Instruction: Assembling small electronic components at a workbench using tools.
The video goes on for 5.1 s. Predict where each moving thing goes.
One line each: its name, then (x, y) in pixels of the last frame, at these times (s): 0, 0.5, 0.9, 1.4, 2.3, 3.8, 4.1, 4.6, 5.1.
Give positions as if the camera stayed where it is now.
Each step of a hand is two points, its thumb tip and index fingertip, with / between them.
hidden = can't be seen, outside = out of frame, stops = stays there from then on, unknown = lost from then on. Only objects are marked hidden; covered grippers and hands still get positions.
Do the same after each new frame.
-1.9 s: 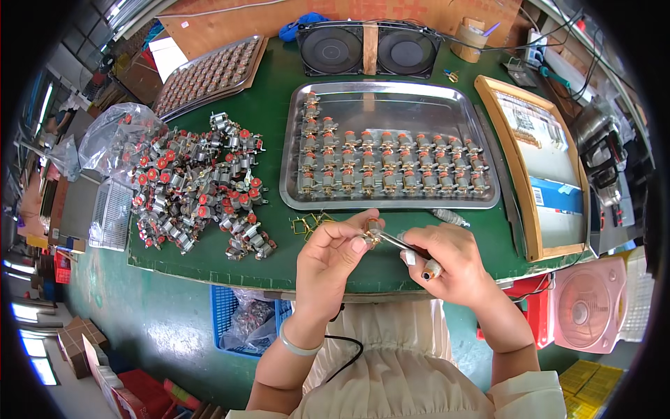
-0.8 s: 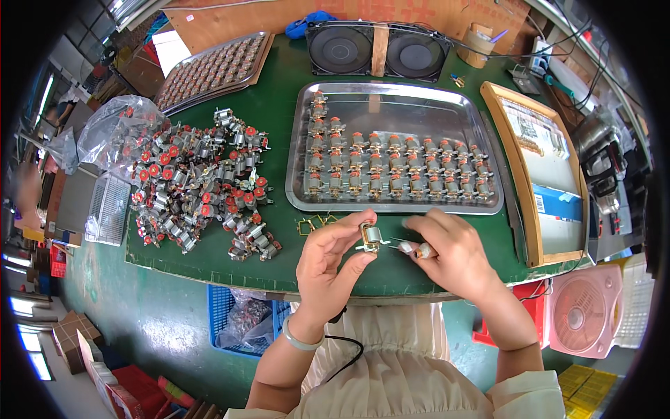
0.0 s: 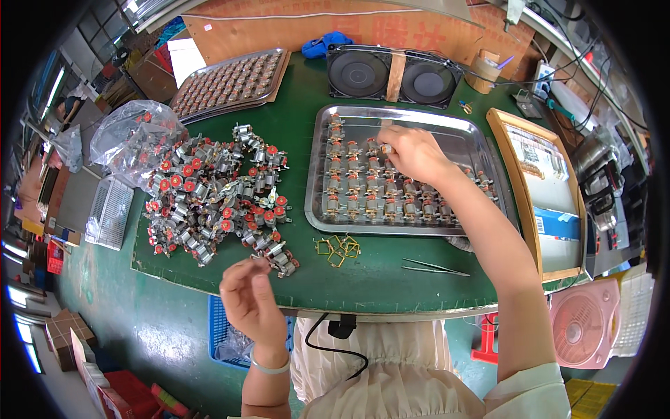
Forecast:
orange-handled screwdriver: (387, 150) (370, 190) (300, 261) (303, 258) (321, 286) (360, 299) (349, 304) (341, 307) (379, 299)
small metal motor with orange cap: hidden hidden hidden hidden hidden (340, 288) (334, 293) (331, 296) (347, 307)
left hand: (260, 276)/(249, 265) (274, 271)/(253, 251) (270, 269)/(256, 252) (285, 281)/(271, 271) (291, 271)/(292, 248) (258, 287)/(271, 261) (278, 289)/(290, 265) (319, 300)/(325, 285) (357, 309)/(349, 286)
right hand: (393, 151)/(384, 142) (357, 196)/(350, 178) (291, 273)/(311, 254) (290, 271)/(305, 248) (319, 288)/(326, 266) (357, 302)/(364, 283) (343, 308)/(352, 287) (334, 310)/(345, 290) (351, 322)/(351, 300)

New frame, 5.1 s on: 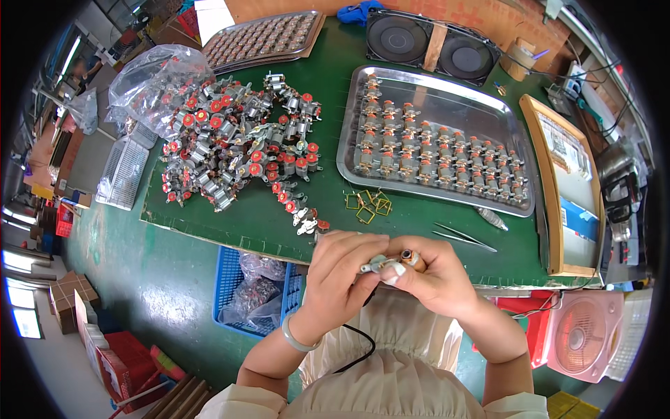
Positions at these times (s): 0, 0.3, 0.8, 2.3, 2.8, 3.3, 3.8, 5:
orange-handled screwdriver: (412, 259) (426, 282) (433, 236) (469, 238) (475, 247) (480, 267) (467, 281) (430, 269)
small metal motor with orange cap: (377, 265) (386, 256) (355, 244) (425, 242) (428, 242) (421, 243) (417, 240) (394, 227)
left hand: (386, 269)/(381, 241) (382, 267)/(387, 239) (357, 256)/(348, 228) (418, 242)/(416, 228) (422, 246)/(420, 229) (415, 250)/(412, 217) (410, 252)/(410, 220) (386, 235)/(378, 205)
right hand: (381, 280)/(381, 258) (404, 268)/(406, 246) (404, 243)/(410, 211) (441, 242)/(440, 212) (445, 249)/(455, 222) (454, 266)/(452, 252) (470, 268)/(456, 258) (443, 266)/(423, 272)

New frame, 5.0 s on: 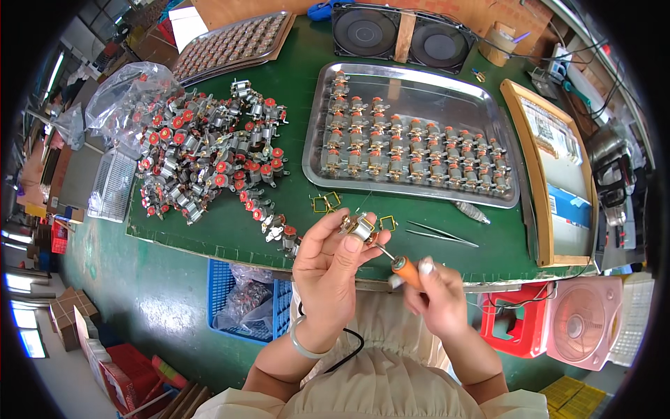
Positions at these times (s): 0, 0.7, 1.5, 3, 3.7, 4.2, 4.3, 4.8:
orange-handled screwdriver: (406, 270) (410, 275) (449, 222) (441, 218) (441, 234) (463, 252) (467, 250) (473, 256)
small metal motor with orange cap: (360, 229) (366, 234) (405, 254) stops
left hand: (351, 239)/(343, 208) (355, 245)/(347, 213) (401, 264)/(405, 241) (402, 263)/(407, 241) (401, 263)/(406, 242) (390, 242)/(407, 228) (392, 243)/(412, 231) (393, 241)/(408, 234)
right hand: (420, 267)/(399, 273) (424, 252)/(400, 281) (449, 230)/(463, 178) (441, 219)/(443, 176) (428, 215)/(469, 228) (432, 247)/(424, 239) (437, 244)/(428, 234) (441, 250)/(438, 236)

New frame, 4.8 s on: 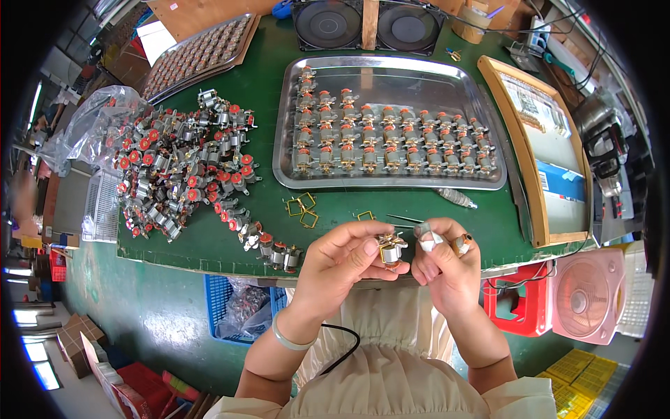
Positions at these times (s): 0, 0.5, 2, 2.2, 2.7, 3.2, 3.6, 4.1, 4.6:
orange-handled screwdriver: (461, 245) (435, 262) (427, 235) (452, 234) (437, 277) (454, 260) (458, 263) (400, 216) (380, 96)
metal tweezers: (408, 221) (408, 221) (413, 223) (425, 211) (403, 240) (406, 252) (418, 247) (432, 238) (445, 230)
small metal motor with orange cap: (390, 250) (392, 243) (374, 220) (373, 220) (383, 222) (386, 226) (381, 223) (361, 195) hidden
left hand: (371, 238)/(388, 228) (376, 243)/(378, 230) (358, 227)/(359, 215) (359, 228)/(360, 218) (380, 243)/(372, 225) (380, 246)/(373, 228) (378, 245)/(365, 223) (352, 243)/(321, 212) outside
right hand: (425, 243)/(421, 227) (401, 262)/(391, 241) (432, 231)/(430, 205) (434, 238)/(436, 213) (420, 266)/(419, 244) (424, 268)/(416, 251) (434, 258)/(430, 243) (401, 207)/(394, 190) (391, 100)/(381, 94)

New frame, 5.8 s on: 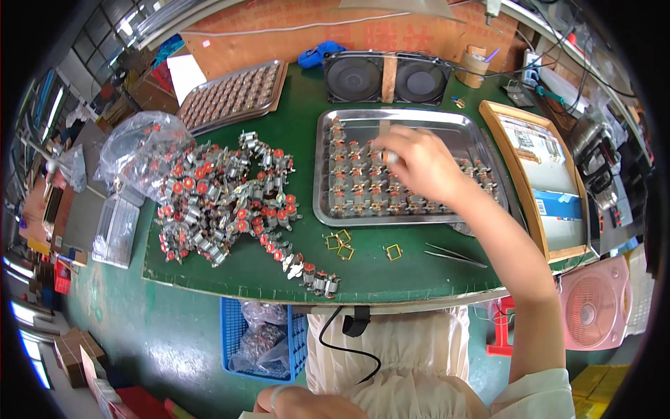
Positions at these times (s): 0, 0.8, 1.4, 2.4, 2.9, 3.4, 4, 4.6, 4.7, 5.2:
orange-handled screwdriver: (390, 158) (353, 303) (381, 293) (427, 249) (434, 251) (455, 253) (419, 279) (415, 281) (423, 276) (415, 286)
small metal motor with orange cap: (331, 286) (335, 285) (363, 271) (385, 270) (389, 266) (376, 258) (368, 243) (368, 245) (371, 247) (371, 251)
left hand: outside (339, 294)/(329, 269) (355, 276)/(353, 259) (376, 275)/(372, 262) (377, 267)/(374, 256) (373, 266)/(363, 237) (361, 248)/(359, 225) (363, 255)/(351, 229) stops
right hand: (384, 166)/(378, 155) (350, 299)/(336, 270) (387, 280)/(373, 263) (406, 267)/(397, 233) (406, 264)/(406, 236) (452, 251)/(448, 240) (418, 287)/(420, 270) (438, 267)/(406, 271) (443, 276)/(427, 263) (429, 265)/(408, 295)

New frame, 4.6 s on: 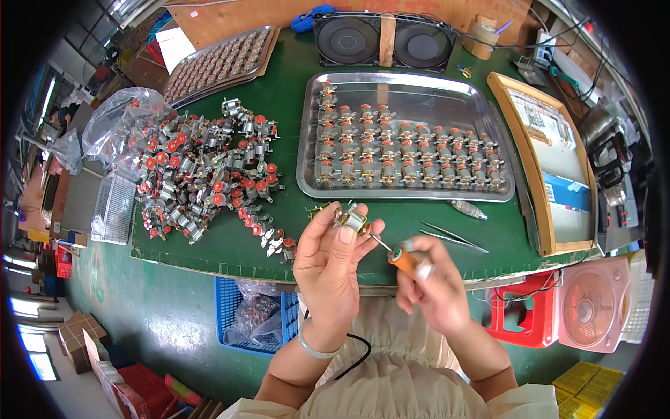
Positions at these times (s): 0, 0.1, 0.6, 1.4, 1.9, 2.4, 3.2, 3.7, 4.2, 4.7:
orange-handled screwdriver: (406, 262) (416, 258) (407, 267) (428, 206) (431, 199) (436, 200) (432, 204) (425, 205) (429, 205) (448, 242)
small metal motor with orange cap: (353, 220) (356, 222) (357, 226) (398, 240) (398, 240) (397, 240) (399, 241) (396, 240) (398, 238) (386, 239)
left hand: (347, 231)/(336, 201) (347, 234)/(334, 202) (347, 237)/(334, 206) (394, 252)/(395, 229) (392, 252)/(396, 229) (394, 251)/(395, 228) (396, 249)/(397, 228) (394, 249)/(395, 228) (396, 249)/(394, 228) (370, 235)/(382, 217)
right hand: (433, 248)/(397, 250) (438, 260)/(421, 243) (423, 245)/(399, 276) (429, 215)/(436, 163) (438, 197)/(437, 155) (444, 199)/(447, 151) (426, 203)/(427, 169) (430, 196)/(428, 163) (408, 195)/(436, 193) (412, 249)/(412, 238)

